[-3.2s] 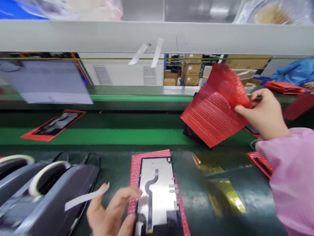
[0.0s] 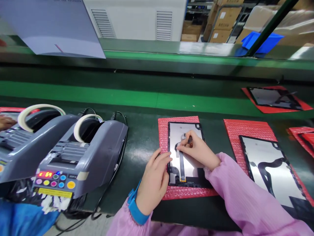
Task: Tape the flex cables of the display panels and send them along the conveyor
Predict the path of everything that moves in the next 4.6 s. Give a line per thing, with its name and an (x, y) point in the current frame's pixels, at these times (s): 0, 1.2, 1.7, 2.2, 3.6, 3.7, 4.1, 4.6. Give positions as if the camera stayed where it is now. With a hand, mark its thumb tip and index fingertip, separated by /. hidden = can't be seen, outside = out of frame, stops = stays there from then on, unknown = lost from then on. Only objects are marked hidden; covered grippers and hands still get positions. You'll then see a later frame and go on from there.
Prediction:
black tweezers: (189, 140) (308, 170) hidden hidden (288, 139) (287, 140) (310, 146) (231, 194)
display panel with flex cable: (272, 174) (272, 174) (270, 171) (271, 172) (240, 155) stops
red bubble-wrap sleeve: (258, 154) (258, 154) (260, 152) (261, 152) (235, 145) stops
left hand: (162, 170)/(175, 161) (176, 170)/(183, 160) (261, 213)/(255, 184) (258, 211)/(249, 181) (243, 198)/(269, 189) (243, 198)/(269, 189) (255, 206)/(270, 192) (182, 190)/(189, 187)
right hand: (177, 147)/(186, 141) (278, 160)/(305, 167) unknown

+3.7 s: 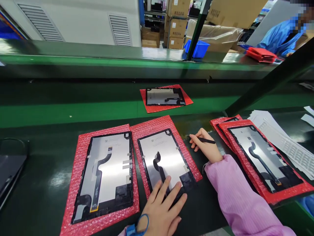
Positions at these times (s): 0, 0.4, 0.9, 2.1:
black tweezers: (202, 140) (207, 147) (131, 227) outside
left hand: (171, 211)/(188, 195) (179, 218)/(189, 198) outside/(88, 233) (82, 231)/(97, 219)
right hand: (189, 135)/(195, 139) (194, 141)/(202, 148) (120, 213)/(127, 227) (102, 218)/(104, 232)

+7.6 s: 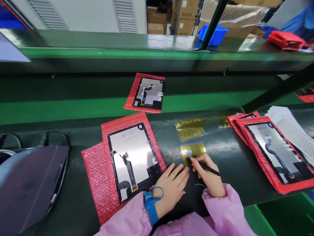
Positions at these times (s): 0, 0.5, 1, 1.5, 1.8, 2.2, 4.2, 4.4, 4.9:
black tweezers: (205, 167) (205, 171) (203, 170) (171, 193) (157, 199) (155, 201) outside outside (131, 220)
left hand: (187, 192)/(189, 174) (188, 191)/(189, 176) (188, 190)/(190, 175) (152, 222)/(161, 218) (122, 203)/(133, 192) (129, 204)/(135, 195) outside outside outside
right hand: (190, 159)/(195, 165) (193, 162)/(199, 168) (189, 162)/(195, 166) (161, 188)/(169, 196) (144, 194)/(153, 200) (141, 193)/(149, 201) outside/(126, 232) outside (124, 203)/(129, 213)

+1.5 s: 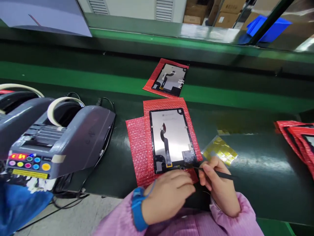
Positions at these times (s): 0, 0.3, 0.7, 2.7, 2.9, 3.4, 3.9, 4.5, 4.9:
black tweezers: (213, 172) (197, 174) (194, 175) (183, 197) (173, 204) (180, 181) (204, 184) (191, 143) (174, 135)
white tape strip: hidden hidden hidden (76, 198) (127, 189) (145, 200) (167, 175) (166, 145) (159, 141)
left hand: (189, 193)/(197, 193) (159, 169)/(169, 163) (164, 172)/(168, 167) (63, 199)/(73, 205) (120, 193)/(126, 201) (136, 214)/(142, 220) (155, 190)/(161, 174) (155, 141)/(165, 135) (152, 139)/(162, 132)
right hand: (203, 165)/(208, 175) (184, 165)/(189, 174) (180, 165)/(185, 175) (182, 202)/(170, 191) (155, 203)/(155, 200) (176, 164)/(173, 176) (175, 175)/(196, 183) (172, 148)/(187, 144) (157, 141)/(171, 135)

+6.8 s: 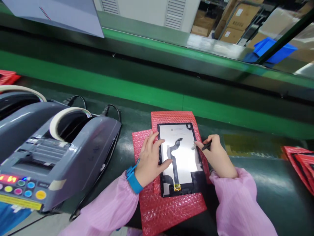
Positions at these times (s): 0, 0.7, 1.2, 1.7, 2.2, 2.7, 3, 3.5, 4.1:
black tweezers: (207, 146) (247, 101) (258, 141) (251, 179) (249, 180) (257, 181) (255, 190) (249, 180) (257, 184)
display panel with flex cable: (181, 159) (209, 102) (217, 96) stops
red bubble-wrap sleeve: (178, 151) (206, 92) (215, 95) stops
white tape strip: (170, 157) (199, 106) hidden hidden hidden hidden hidden hidden hidden
left hand: (169, 158)/(165, 142) (168, 157)/(169, 141) (169, 168)/(182, 168) (216, 202)/(223, 188) (214, 194)/(221, 181) (220, 199)/(223, 182) (200, 186)/(206, 178) (212, 188)/(215, 174) (212, 186)/(215, 175)
right hand: (196, 142)/(207, 143) (224, 98)/(247, 97) (251, 130)/(239, 133) (241, 171)/(237, 174) (232, 171)/(234, 174) (239, 170)/(241, 178) (236, 177)/(240, 183) (231, 170)/(233, 174) (239, 174)/(241, 180)

